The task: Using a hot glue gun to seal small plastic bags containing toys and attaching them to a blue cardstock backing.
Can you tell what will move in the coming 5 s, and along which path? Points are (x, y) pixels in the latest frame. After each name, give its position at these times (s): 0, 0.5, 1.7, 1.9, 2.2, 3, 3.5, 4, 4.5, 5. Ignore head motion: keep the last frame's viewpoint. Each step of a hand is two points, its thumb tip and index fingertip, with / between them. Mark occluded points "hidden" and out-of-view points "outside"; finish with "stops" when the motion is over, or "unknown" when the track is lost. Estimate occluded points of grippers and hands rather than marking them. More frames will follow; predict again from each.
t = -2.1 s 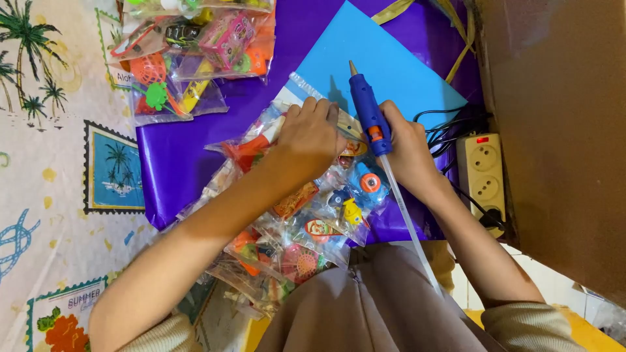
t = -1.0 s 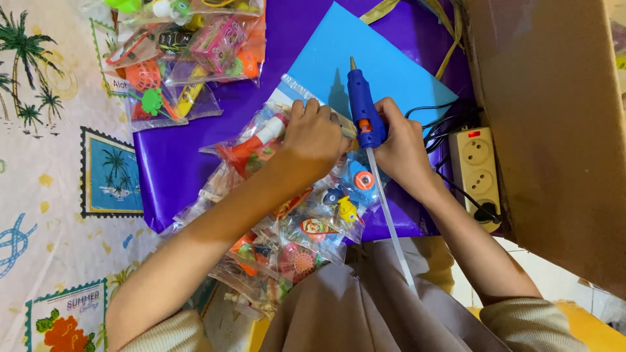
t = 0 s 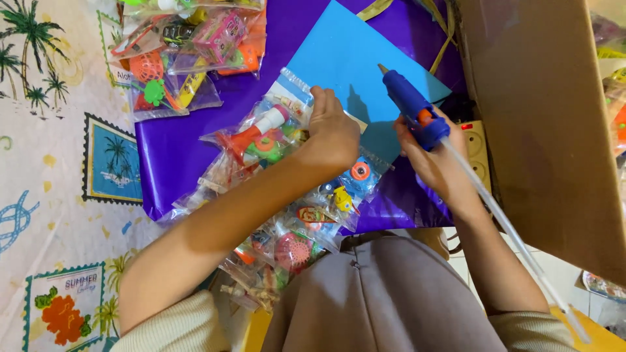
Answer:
blue hot glue gun: (415, 108) (435, 137) (380, 123) (380, 123) (382, 123) (379, 123) (383, 119) (439, 116) (452, 113) (445, 121)
toy bag with yellow boat and white header: (330, 137) (327, 142) (322, 142) (322, 142) (323, 142) (322, 143) (319, 142) (315, 128) (307, 125) (305, 125)
left hand: (338, 150)/(333, 141) (360, 121)/(337, 126) (361, 103)/(329, 117) (362, 102)/(330, 119) (361, 102)/(328, 119) (360, 102)/(325, 127) (353, 102)/(324, 130) (355, 133)/(336, 131) (344, 145)/(340, 130) (340, 152)/(344, 128)
right hand: (399, 128)/(403, 128) (419, 147)/(425, 159) (371, 137)/(389, 147) (372, 138)/(389, 142) (374, 140)/(392, 146) (375, 139)/(399, 151) (381, 145)/(415, 147) (422, 137)/(430, 144) (427, 162)/(422, 139) (420, 177)/(409, 147)

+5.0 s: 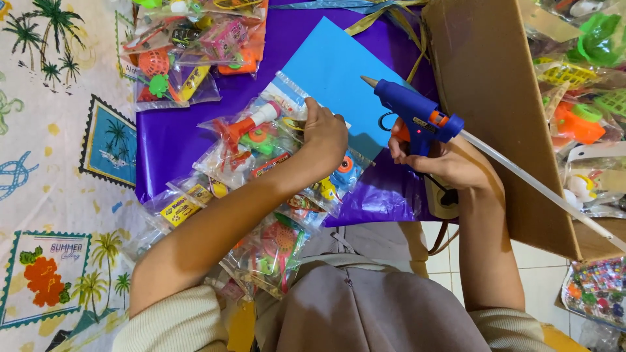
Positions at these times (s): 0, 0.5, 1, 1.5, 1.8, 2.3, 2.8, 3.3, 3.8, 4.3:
blue hot glue gun: (417, 111) (409, 110) (401, 120) (408, 121) (404, 129) (382, 137) (373, 128) (372, 128) (371, 126) (370, 119)
toy bag with yellow boat and white header: (296, 124) (297, 123) (298, 124) (296, 124) (295, 124) (301, 127) (310, 132) (310, 133) (311, 133) (305, 129)
left hand: (327, 151)/(332, 130) (323, 155)/(333, 129) (326, 148)/(335, 131) (322, 145)/(332, 116) (325, 140)/(333, 120) (333, 123)/(327, 125) (328, 112)/(330, 117) (323, 112)/(328, 118) (325, 116)/(326, 122) (327, 123)/(326, 127)
right hand: (397, 163)/(387, 135) (395, 165)/(384, 130) (388, 131)/(396, 154) (391, 133)/(398, 153) (390, 141)/(402, 150) (373, 153)/(387, 152) (366, 143)/(383, 152) (367, 145)/(382, 153) (369, 142)/(390, 154) (363, 132)/(385, 140)

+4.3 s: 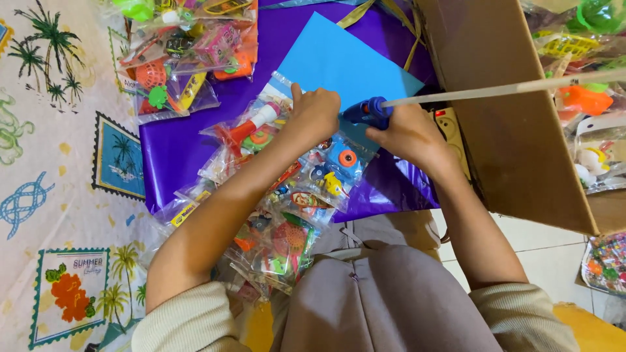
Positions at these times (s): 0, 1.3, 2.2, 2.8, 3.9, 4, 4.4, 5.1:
blue hot glue gun: (369, 112) (400, 128) (378, 127) stops
toy bag with yellow boat and white header: (305, 128) (292, 122) stops
left hand: (326, 119)/(326, 124) (333, 135)/(334, 119) (336, 118)/(336, 116) (336, 117)/(332, 120) (337, 120)/(333, 121) (336, 120)/(332, 121) (335, 122)/(333, 121) (331, 132)/(335, 129)
right hand: (362, 126)/(385, 132) (396, 141)/(406, 147) (374, 142)/(386, 147) (371, 142)/(388, 148) (370, 140)/(390, 144) (370, 141)/(391, 144) (373, 139)/(393, 142) (364, 139)/(388, 142)

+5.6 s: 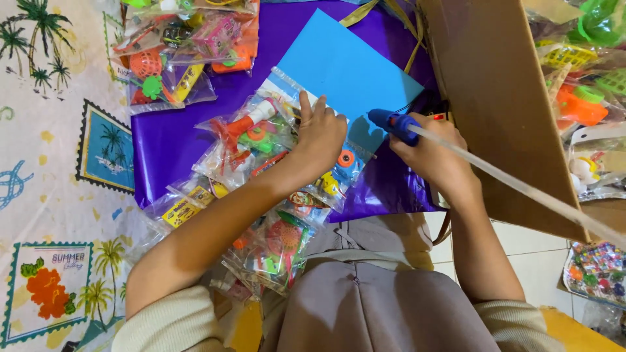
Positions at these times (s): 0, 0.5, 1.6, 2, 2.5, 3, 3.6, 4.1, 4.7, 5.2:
blue hot glue gun: (395, 125) (402, 121) (385, 123) (372, 130) (375, 121) (391, 132) stops
toy bag with yellow boat and white header: (294, 117) (299, 116) (319, 121) (319, 123) (313, 122) (314, 121) (313, 119) (311, 116) (312, 121) (307, 134)
left hand: (325, 141)/(335, 127) (325, 141)/(337, 125) (318, 101)/(319, 104) (319, 102)/(315, 103) (318, 113)/(310, 105) (312, 102)/(310, 102) (324, 110)/(292, 90) (318, 104)/(287, 84) (287, 79)/(284, 77) (244, 149)/(237, 149)
right hand: (391, 145)/(405, 136) (392, 134)/(407, 139) (387, 139)/(395, 127) (402, 145)/(390, 130) (391, 150)/(378, 118) (363, 138)/(337, 116) (366, 142)/(342, 121) (364, 140)/(343, 126) (362, 142)/(346, 127) (364, 135)/(351, 128)

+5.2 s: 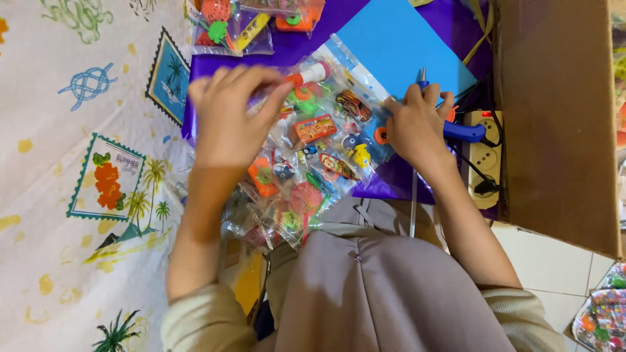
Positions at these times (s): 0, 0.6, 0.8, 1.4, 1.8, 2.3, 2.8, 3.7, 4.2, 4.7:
toy bag with yellow boat and white header: (353, 85) (343, 98) (349, 98) (353, 89) stops
left hand: (293, 86)/(286, 87) (182, 170)/(190, 168) (178, 174)/(183, 167) (167, 179)/(103, 183) (181, 174)/(119, 170) (193, 172)/(151, 160) (189, 172)/(134, 164) (175, 143)/(205, 138) unknown
right hand: (403, 115)/(392, 106) (355, 135)/(344, 109) (360, 139)/(349, 112) (407, 119)/(394, 98) (411, 118)/(401, 101) (475, 107)/(477, 90) (591, 134)/outside outside outside outside

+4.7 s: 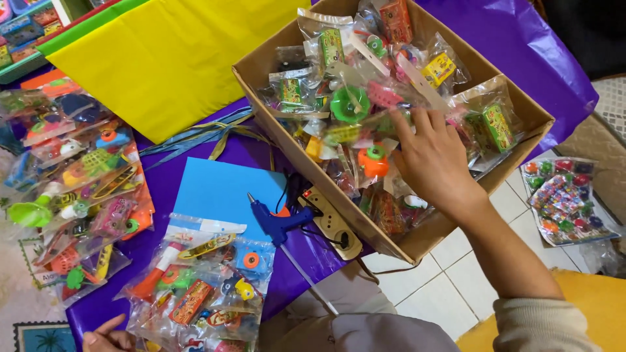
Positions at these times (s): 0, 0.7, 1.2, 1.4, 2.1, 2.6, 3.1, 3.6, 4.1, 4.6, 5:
toy bag with pink scoop and white header: (384, 96) (387, 113) (390, 121) (393, 138) (373, 226) (280, 311) outside (278, 350) outside outside outside
left hand: (86, 329)/(122, 316) (118, 305)/(144, 294) (119, 320)/(145, 304) (112, 339)/(141, 321) outside/(170, 339) outside/(239, 326) outside/(252, 333) outside/(282, 337) outside outside outside
right hand: (397, 150)/(394, 111) (415, 155)/(402, 144) (395, 163)/(399, 109) (398, 168)/(393, 117) (388, 235)/(395, 205) (308, 292)/(308, 291) (279, 325)/(276, 320) (304, 279)/(306, 262) (292, 296)/(276, 284) (278, 316)/(260, 313) (275, 309)/(258, 308)

